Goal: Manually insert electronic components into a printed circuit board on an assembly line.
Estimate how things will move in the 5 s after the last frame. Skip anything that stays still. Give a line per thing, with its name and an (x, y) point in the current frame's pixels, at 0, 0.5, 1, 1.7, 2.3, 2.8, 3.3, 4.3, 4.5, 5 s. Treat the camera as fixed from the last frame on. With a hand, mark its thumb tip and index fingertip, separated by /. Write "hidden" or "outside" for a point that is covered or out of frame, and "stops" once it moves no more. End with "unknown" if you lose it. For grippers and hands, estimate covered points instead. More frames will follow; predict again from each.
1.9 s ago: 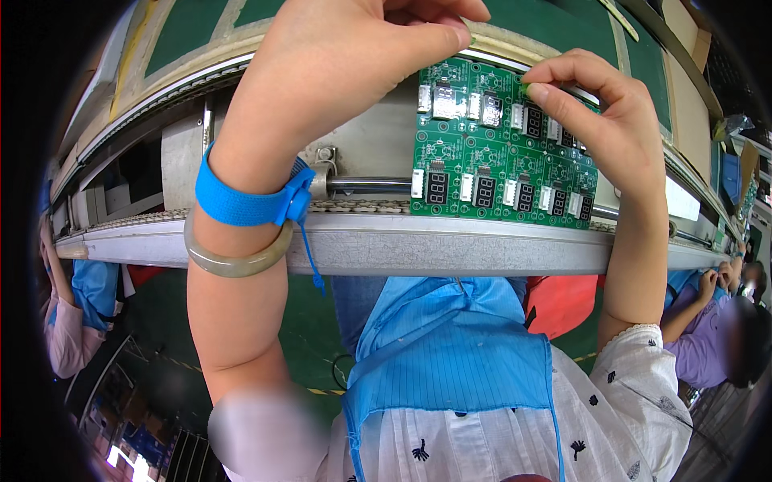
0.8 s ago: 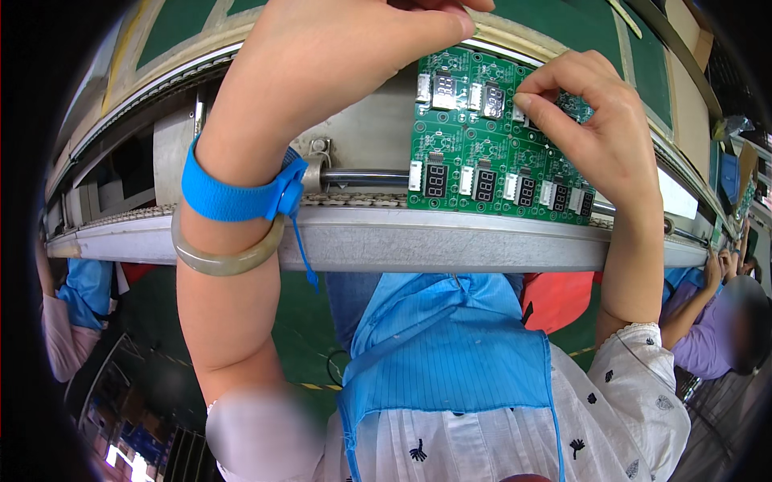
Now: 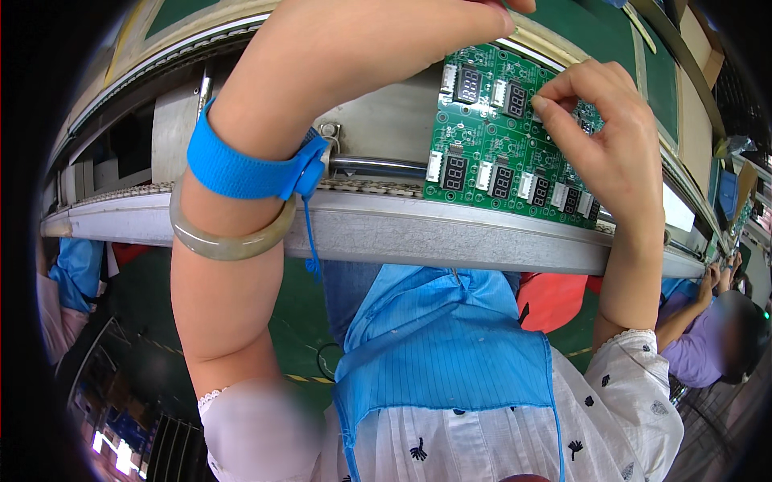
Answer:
small green LED: hidden hidden (536, 66) (506, 57) (485, 83) (490, 83) (489, 83) (481, 83) (487, 84) (485, 87)
right hand: (547, 107)/(556, 98) (550, 105)/(554, 99) (553, 89)/(554, 75) (591, 53)/(579, 53) (604, 60)/(590, 61) (605, 61)/(591, 62) (606, 62)/(593, 66) (607, 63)/(595, 64) (611, 64)/(598, 65) outside

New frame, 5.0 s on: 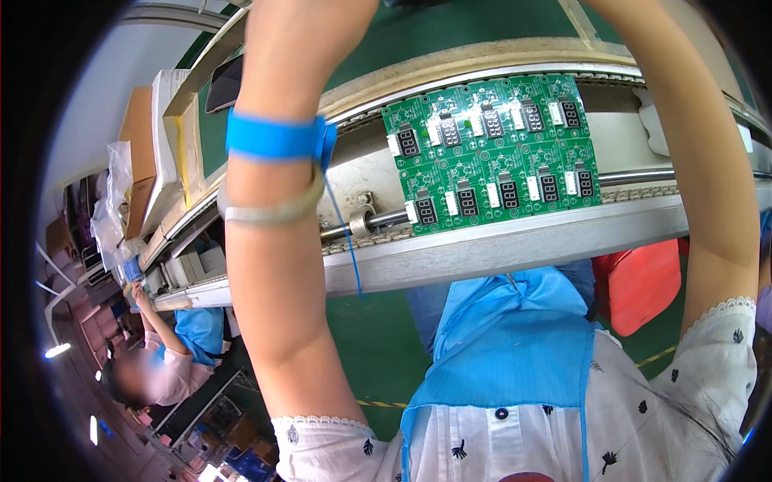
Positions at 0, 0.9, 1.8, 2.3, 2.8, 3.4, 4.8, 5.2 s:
small green LED: hidden hidden (544, 35) (539, 56) (544, 48) (552, 69) (548, 109) (548, 109)
small green LED: hidden hidden outside (530, 60) hidden hidden hidden hidden
left hand: outside outside outside (528, 60)/(527, 60) (506, 61)/(513, 49) (503, 63)/(503, 54) (499, 47)/(497, 48) (502, 49)/(501, 50)
right hand: outside outside (564, 40)/(546, 29) (558, 59)/(548, 45) (563, 51)/(550, 39) (565, 71)/(559, 62) (565, 111)/(563, 103) (565, 111)/(564, 103)

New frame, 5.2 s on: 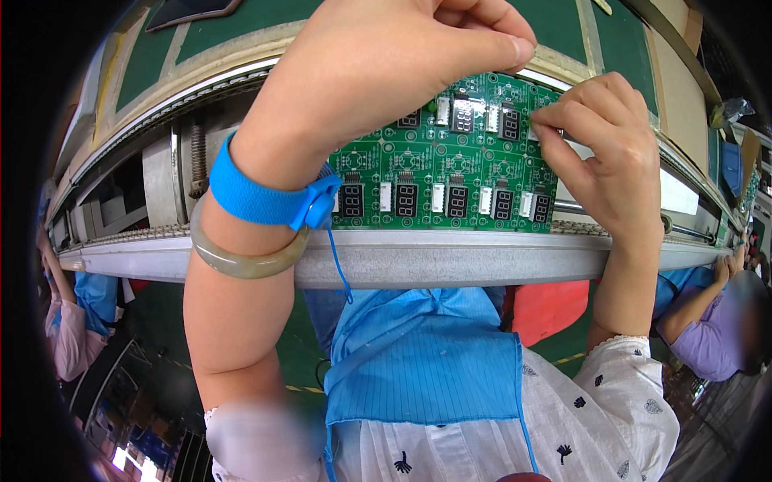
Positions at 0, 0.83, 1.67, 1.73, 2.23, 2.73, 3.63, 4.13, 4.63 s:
left hand: (524, 42)/(515, 42) (535, 41)/(518, 49) (533, 40)/(519, 48) (531, 42)/(514, 47) (500, 75)/(493, 63) (460, 99)/(462, 86) (464, 104)/(471, 93) outside outside
right hand: (546, 129)/(550, 121) (546, 129)/(551, 122) (542, 128)/(549, 125) (546, 123)/(552, 118) (569, 100)/(573, 91) (580, 101)/(589, 99) (579, 109)/(589, 110) outside outside

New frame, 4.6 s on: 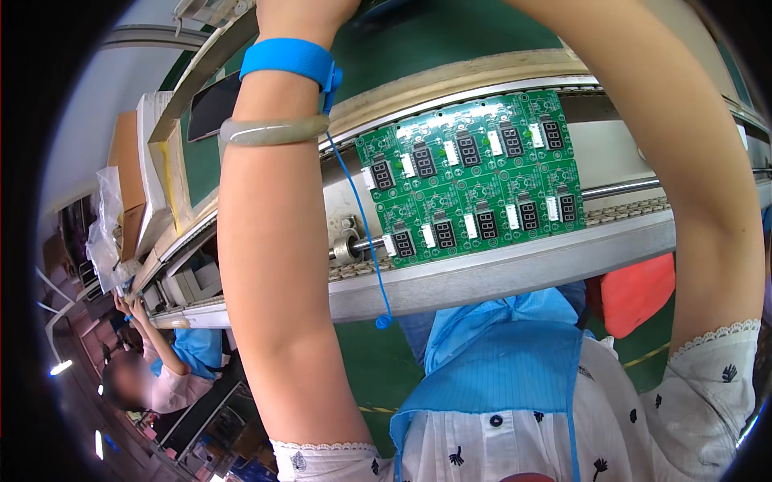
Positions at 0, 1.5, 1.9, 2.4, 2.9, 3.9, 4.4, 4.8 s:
small green LED: hidden (524, 29) (593, 83) (587, 101) (571, 124) (564, 128) (563, 129) (554, 134)
left hand: outside (361, 78)/(366, 62) (358, 105)/(363, 85) (350, 103)/(355, 83) (351, 104)/(356, 84) (355, 105)/(362, 82) stops
right hand: outside (533, 25)/(509, 13) (592, 77)/(560, 63) (593, 94)/(572, 79) (580, 118)/(563, 99) (579, 120)/(563, 99) (580, 122)/(563, 101) (564, 36)/(551, 17)

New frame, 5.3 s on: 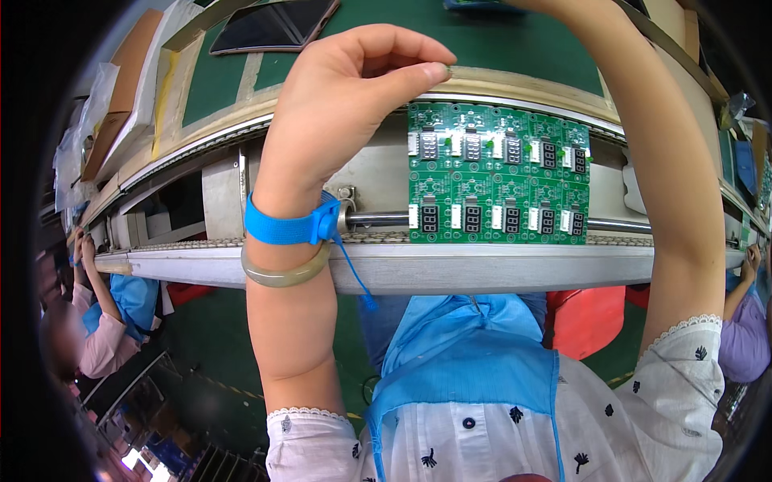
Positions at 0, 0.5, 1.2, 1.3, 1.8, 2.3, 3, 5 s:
small green LED: (449, 70) (450, 75) (449, 83) (450, 84) hidden hidden hidden (439, 140)
small green LED: hidden hidden (525, 65) (526, 84) (500, 140) (490, 147) (486, 150) (481, 152)
left hand: (437, 75)/(442, 58) (436, 80)/(441, 64) (440, 87)/(446, 73) (438, 85)/(441, 79) (434, 85)/(438, 79) (441, 89)/(448, 83) (435, 89)/(439, 82) (425, 152)/(443, 129)
right hand: outside outside (538, 70)/(516, 46) (545, 90)/(526, 65) (515, 149)/(506, 132) (510, 154)/(497, 140) (512, 159)/(496, 149) (584, 112)/(587, 98)

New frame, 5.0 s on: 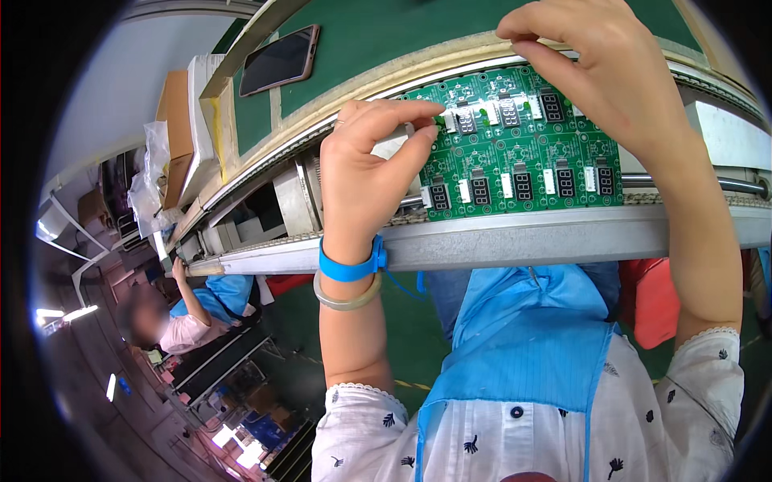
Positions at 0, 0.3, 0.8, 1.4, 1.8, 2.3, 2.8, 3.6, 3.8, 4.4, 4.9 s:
left hand: (427, 136)/(435, 111) (428, 136)/(448, 105) (428, 138)/(450, 110) (430, 133)/(448, 112) (429, 132)/(450, 110) (429, 133)/(449, 110) (430, 140)/(441, 113) (387, 33)/(383, 20) outside outside (467, 29)/(477, 22)
right hand: (528, 49)/(518, 33) (534, 53)/(519, 39) (526, 50)/(517, 39) (529, 50)/(519, 40) (533, 48)/(521, 39) (531, 49)/(516, 37) (528, 55)/(517, 41) outside outside outside outside

